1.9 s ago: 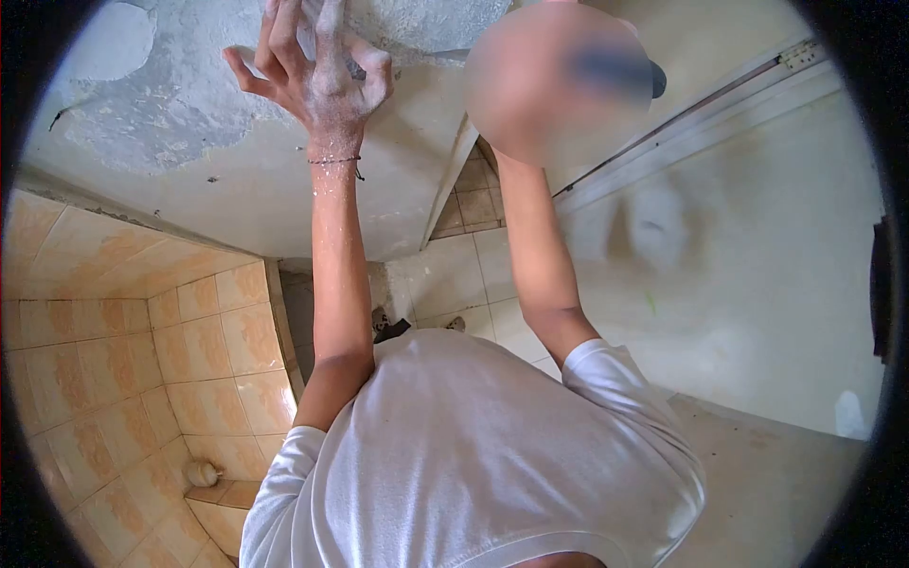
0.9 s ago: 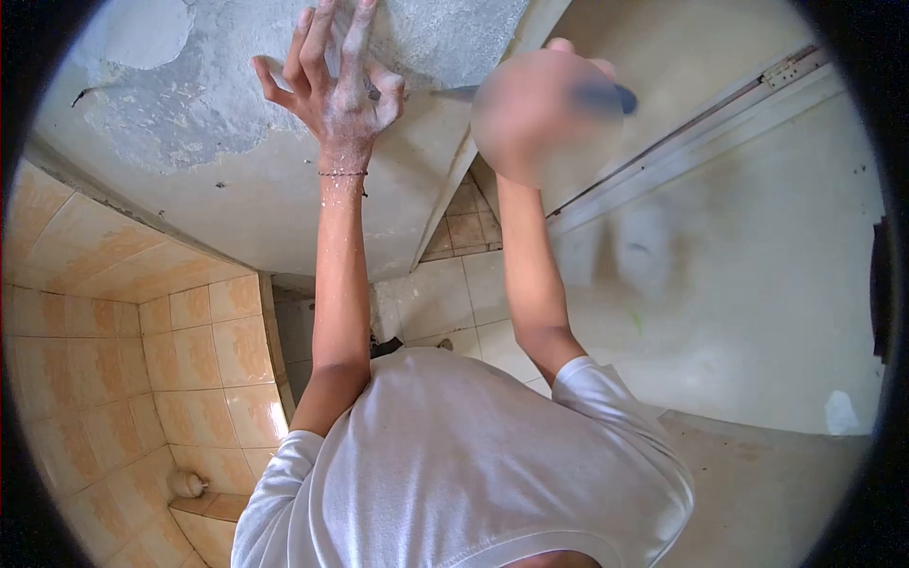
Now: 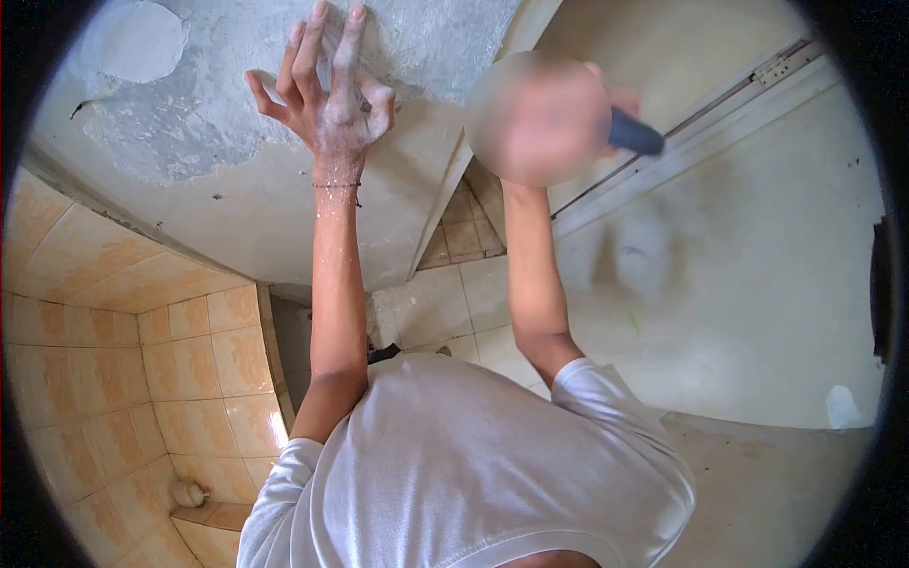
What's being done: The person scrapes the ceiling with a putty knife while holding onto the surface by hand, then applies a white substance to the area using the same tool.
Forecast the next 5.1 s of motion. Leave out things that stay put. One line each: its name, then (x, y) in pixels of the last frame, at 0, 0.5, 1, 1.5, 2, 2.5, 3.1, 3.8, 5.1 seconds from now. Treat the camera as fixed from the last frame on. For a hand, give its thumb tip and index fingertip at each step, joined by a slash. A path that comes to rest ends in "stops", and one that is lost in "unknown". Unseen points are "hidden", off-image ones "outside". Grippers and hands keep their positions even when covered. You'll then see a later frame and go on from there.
putty knife with grey and yellow handle: (571, 114) (563, 118) (559, 121) (562, 119) (549, 121) (549, 124) (540, 108) (520, 101) (578, 104)
right hand: (583, 71)/(588, 96) (586, 79)/(588, 103) (573, 73)/(579, 95) (572, 64)/(574, 91) (561, 66)/(565, 92) (560, 69)/(565, 92) (571, 67)/(576, 93) (545, 50)/(556, 79) (613, 51)/(610, 86)

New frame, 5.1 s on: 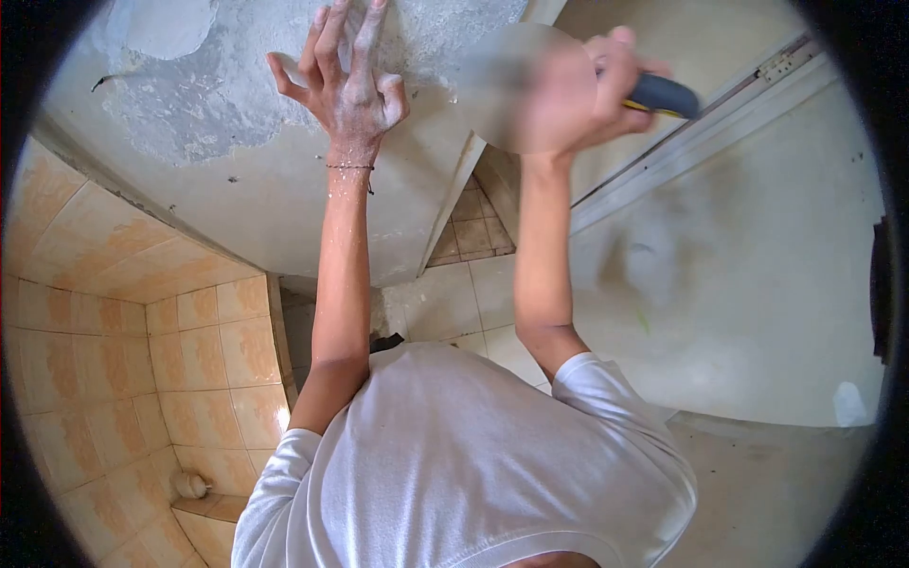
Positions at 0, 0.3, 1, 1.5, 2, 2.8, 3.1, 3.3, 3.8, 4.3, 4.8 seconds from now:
putty knife with grey and yellow handle: (582, 82) (550, 73) (543, 94) (567, 124) (540, 120) (514, 135) (544, 132) (591, 111) (526, 94) (556, 118) (529, 95)
right hand: (612, 33)/(611, 66) (558, 29)/(565, 60) (571, 58)/(578, 84) (576, 73)/(576, 104) (555, 81)/(555, 107) (518, 110)/(518, 117) (553, 90)/(551, 123) (615, 66)/(602, 116) (545, 56)/(542, 76) (549, 82)/(546, 94) (548, 58)/(545, 88)

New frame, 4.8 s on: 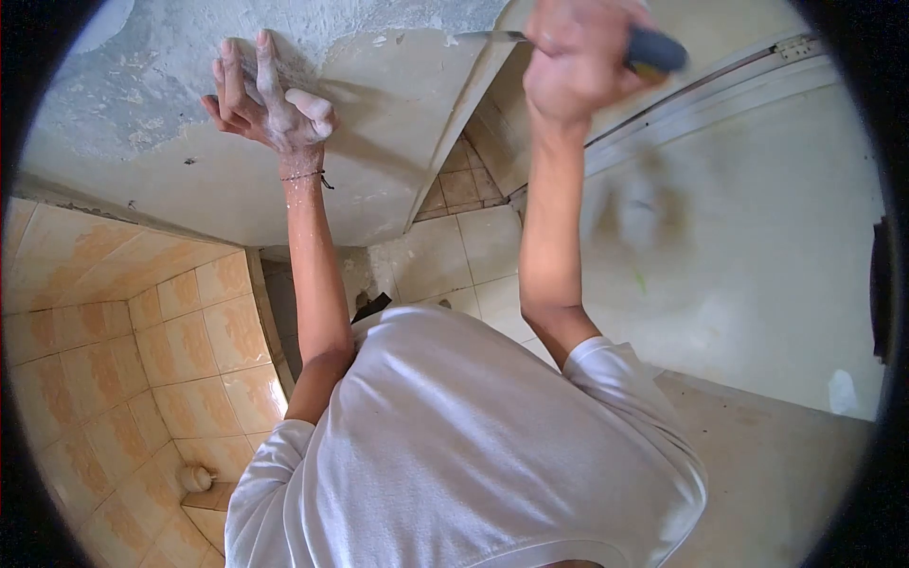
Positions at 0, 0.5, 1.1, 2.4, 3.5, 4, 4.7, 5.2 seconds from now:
putty knife with grey and yellow handle: (571, 41) (568, 35) (544, 17) (541, 46) (525, 37) (538, 52) (561, 78) (546, 41)
right hand: outside/(592, 34) outside/(611, 50) outside/(574, 24) (579, 1)/(568, 53) outside/(551, 56) (577, 9)/(566, 60) (563, 15)/(569, 80) outside/(547, 47)

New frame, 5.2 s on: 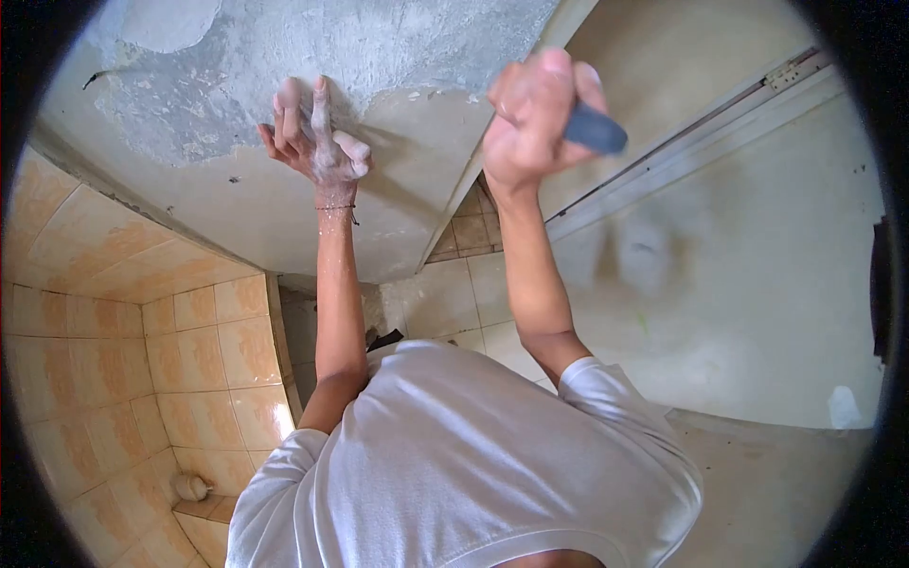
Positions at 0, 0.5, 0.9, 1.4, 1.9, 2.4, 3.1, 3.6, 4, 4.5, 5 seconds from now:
putty knife with grey and yellow handle: (537, 111) (494, 98) (530, 127) (526, 122) (497, 109) (482, 103) (485, 83) (485, 110) (504, 119) (516, 125) (493, 114)
right hand: (551, 57)/(538, 115) (501, 47)/(506, 101) (526, 65)/(524, 119) (542, 73)/(530, 116) (511, 71)/(496, 96) (493, 60)/(494, 109) (515, 45)/(518, 95) (509, 59)/(514, 118) (505, 57)/(502, 117) (525, 67)/(530, 129) (519, 59)/(509, 119)

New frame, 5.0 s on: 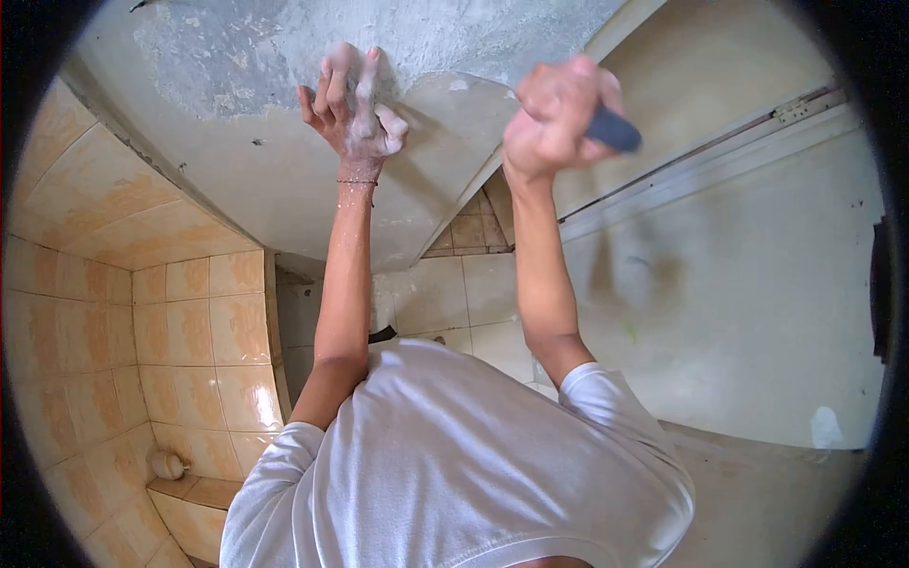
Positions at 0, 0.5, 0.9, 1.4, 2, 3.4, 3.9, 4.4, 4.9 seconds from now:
putty knife with grey and yellow handle: (554, 106) (547, 104) (537, 105) (565, 117) (538, 95) (565, 143) (524, 128) (560, 142) (545, 127)
right hand: (585, 63)/(566, 113) (581, 64)/(570, 114) (564, 65)/(555, 111) (584, 95)/(574, 121) (564, 68)/(554, 100) (579, 103)/(555, 129) (545, 102)/(536, 127) (580, 112)/(570, 153) (576, 98)/(567, 125)

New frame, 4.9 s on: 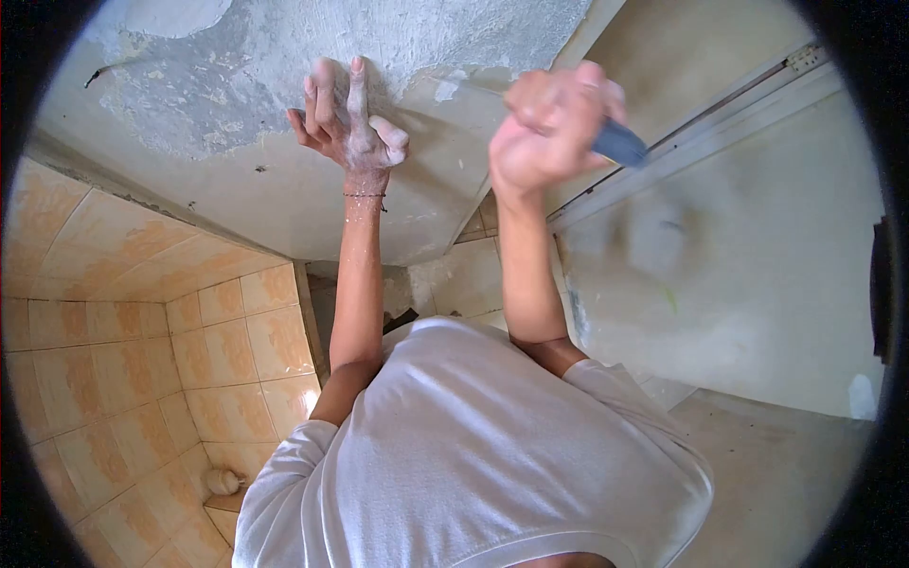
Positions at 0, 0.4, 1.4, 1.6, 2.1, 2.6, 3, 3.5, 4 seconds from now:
putty knife with grey and yellow handle: (551, 116) (569, 143) (505, 116) (565, 144) (509, 113) (527, 111) (507, 116) (573, 129) (541, 124)
left hand: (393, 116)/(362, 62) (390, 131)/(347, 67) (358, 151)/(321, 80) stops
right hand: (581, 78)/(575, 110) (622, 107)/(586, 135) (560, 94)/(540, 132) (585, 105)/(567, 145) (525, 82)/(516, 102) (548, 86)/(539, 118) (527, 91)/(519, 111) (584, 91)/(578, 135) (553, 95)/(551, 122)

